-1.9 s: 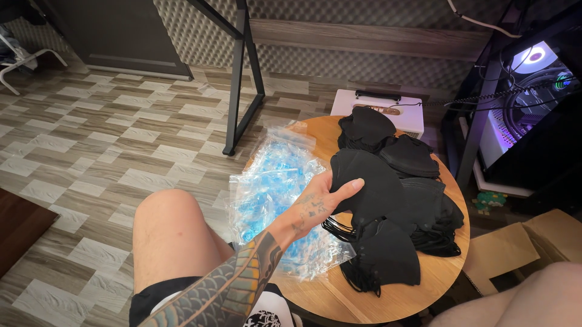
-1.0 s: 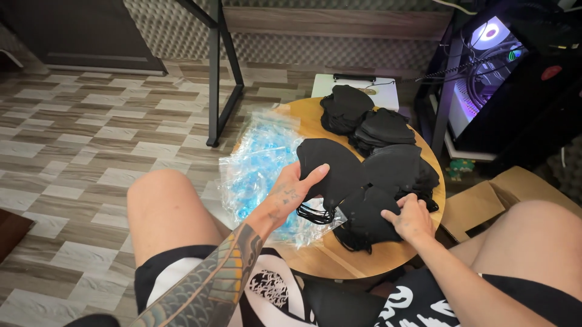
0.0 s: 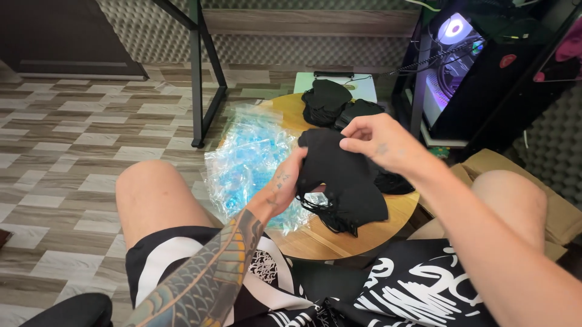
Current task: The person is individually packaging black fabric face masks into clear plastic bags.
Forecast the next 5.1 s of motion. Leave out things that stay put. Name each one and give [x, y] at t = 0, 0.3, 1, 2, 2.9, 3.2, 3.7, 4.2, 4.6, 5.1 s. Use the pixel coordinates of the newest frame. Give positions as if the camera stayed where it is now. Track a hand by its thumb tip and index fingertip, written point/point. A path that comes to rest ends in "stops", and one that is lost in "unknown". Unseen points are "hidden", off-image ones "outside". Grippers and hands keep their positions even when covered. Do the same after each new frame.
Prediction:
stack of black face masks: [327, 162] [326, 165] [317, 167] [325, 163] [320, 169] [320, 169] [329, 164] [316, 165] [318, 164] [334, 165]
black face mask: hidden hidden hidden [362, 200] [368, 186] [376, 148] [334, 161] hidden hidden hidden
black face mask: hidden hidden hidden hidden hidden [362, 197] [362, 197] [358, 193] [375, 161] [337, 162]
left hand: [318, 147]/[326, 153] [326, 154]/[323, 157] [315, 158]/[314, 160] [323, 155]/[320, 154] [317, 159]/[314, 159] [316, 159]/[306, 159] [330, 151]/[321, 153] [315, 156]/[311, 155] [316, 154]/[309, 154] [338, 144]/[327, 144]
right hand: [343, 146]/[341, 143] [346, 146]/[355, 142] [377, 187]/[379, 187] [364, 160]/[375, 161] [382, 181]/[383, 176] [393, 131]/[390, 125] [337, 150]/[346, 142] [370, 201]/[377, 202] [394, 152]/[397, 150] [351, 158]/[360, 149]

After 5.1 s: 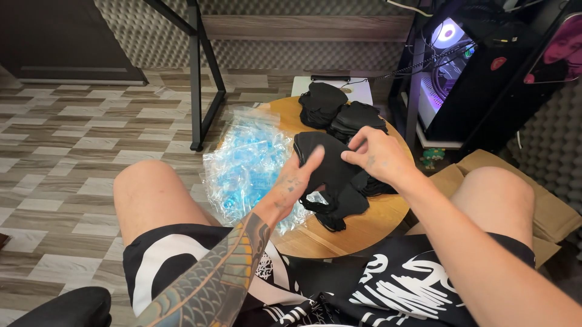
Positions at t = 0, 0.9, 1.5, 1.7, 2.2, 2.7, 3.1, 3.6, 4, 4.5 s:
stack of black face masks: [326, 163] [335, 149] [343, 158] [352, 165] [375, 188] [355, 190] [322, 202] [323, 189] [350, 186] [355, 178]
clear plastic bag: hidden hidden hidden hidden [272, 187] [278, 193] [277, 186] [282, 188] [292, 188] [306, 175]
left hand: [329, 142]/[320, 144] [327, 93]/[334, 102] [342, 125]/[340, 122] [312, 124]/[310, 123] [257, 197]/[232, 182] [268, 166]/[265, 151] [266, 165]/[261, 152] [244, 173]/[240, 144] [261, 146]/[257, 143] [248, 173]/[225, 155]
right hand: [344, 157]/[353, 149] [339, 131]/[340, 141] [341, 141]/[351, 139] [352, 155]/[364, 152] [378, 179]/[389, 179] [358, 185]/[358, 177] [321, 196]/[324, 189] [324, 180]/[324, 176] [339, 182]/[342, 177] [356, 169]/[351, 165]

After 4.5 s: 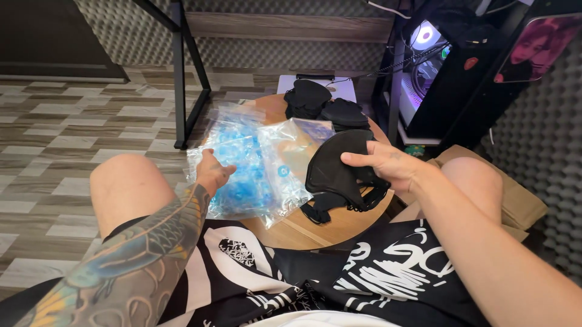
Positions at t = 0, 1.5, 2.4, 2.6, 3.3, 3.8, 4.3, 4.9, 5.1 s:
stack of black face masks: [339, 169] [342, 180] [334, 185] [335, 189] [333, 184] [340, 189] [368, 145] [338, 106] [337, 96]
clear plastic bag: [293, 168] [297, 153] [297, 164] [298, 164] [298, 159] [305, 157] [301, 165] [318, 168] [310, 162]
left hand: [235, 169]/[211, 152] [260, 109]/[256, 114] [287, 141]/[284, 129] [290, 142]/[289, 127] [283, 125]/[284, 117] [282, 137]/[293, 125] [284, 142]/[299, 130] [303, 139]/[313, 133] [301, 134]/[306, 129]
right hand: [340, 160]/[335, 157] [341, 171]/[336, 165] [340, 178]/[335, 171] [338, 184]/[334, 175] [338, 178]/[335, 172] [342, 183]/[338, 177] [374, 131]/[361, 122] [326, 100]/[354, 93] [326, 88]/[337, 70]

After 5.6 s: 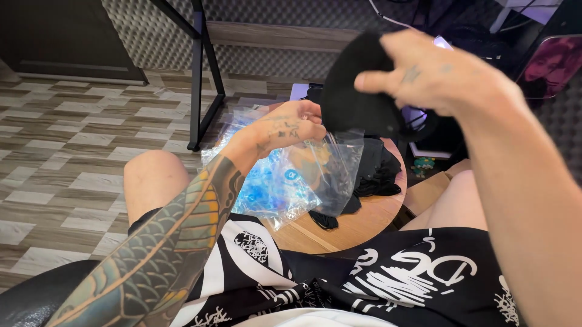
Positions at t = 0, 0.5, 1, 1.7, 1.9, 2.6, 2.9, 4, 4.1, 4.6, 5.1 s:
stack of black face masks: [359, 93] [345, 152] [345, 172] [339, 177] [334, 177] [324, 162] [332, 160] [320, 159] [319, 163] [326, 155] [333, 154]
clear plastic bag: [326, 171] [332, 174] [338, 178] [337, 176] [331, 171] [322, 152] [332, 149] [320, 145] [322, 152] [331, 140] [337, 142]
left hand: [320, 135]/[329, 120] [325, 145]/[332, 121] [338, 149]/[342, 129] [331, 158]/[340, 120] [329, 154]/[346, 111] [329, 152]/[344, 103] [337, 162]/[346, 95] [331, 129]/[336, 84] [326, 125]/[334, 92] [318, 107]/[325, 76] [315, 109]/[319, 72]
right hand: [356, 79]/[389, 79] [332, 153]/[323, 134] [335, 172]/[332, 153] [334, 172]/[338, 163] [320, 176]/[316, 165] [318, 158]/[326, 160] [339, 101]/[330, 127] [321, 138]/[318, 133] [330, 129]/[319, 111] [356, 112]/[348, 115] [354, 102]/[352, 115]

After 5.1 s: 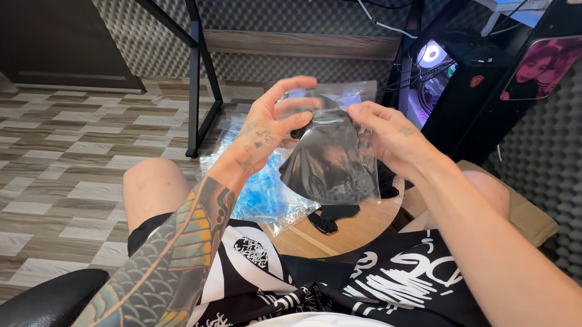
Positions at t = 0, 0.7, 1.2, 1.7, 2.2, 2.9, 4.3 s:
stack of black face masks: [327, 160] [336, 162] [335, 172] [327, 171] [330, 168] [331, 166] [471, 108]
clear plastic bag: [331, 148] [340, 158] [337, 168] [330, 167] [330, 160] [332, 159] [474, 107]
left hand: [309, 117]/[312, 80] [301, 119]/[307, 110] [300, 124]/[305, 126] [300, 125]/[302, 126] [294, 116]/[282, 102] [305, 144]/[307, 135] [269, 185]/[262, 181]
right hand: [347, 109]/[345, 122] [361, 115]/[352, 101] [382, 128]/[372, 133] [366, 139]/[361, 126] [340, 135]/[347, 134] [352, 131]/[348, 137] [500, 123]/[506, 114]

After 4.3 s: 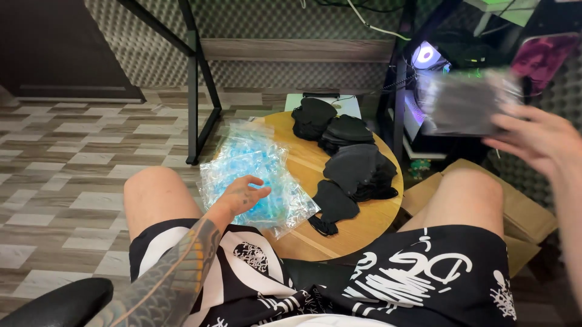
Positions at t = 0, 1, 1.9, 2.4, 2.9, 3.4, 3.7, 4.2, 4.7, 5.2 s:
black face mask: [353, 165] [353, 165] [353, 165] [353, 165] [353, 165] [353, 165] [353, 165] [352, 161] [338, 162] [317, 195]
left hand: [269, 188]/[263, 185] [254, 196]/[219, 178] [283, 227]/[284, 215] [284, 225]/[284, 214] [284, 226]/[283, 214] [291, 216]/[289, 205] [293, 211]/[294, 204] [295, 207]/[295, 201] [329, 163]/[311, 167] [315, 181]/[311, 183]
right hand: [494, 119]/[500, 110] [511, 165]/[519, 165] [343, 203]/[371, 199] [341, 207]/[359, 205] [343, 205]/[358, 200] [364, 172]/[377, 168] [355, 165]/[364, 145] [369, 161]/[371, 156] [362, 157]/[360, 155] [361, 179]/[369, 179]

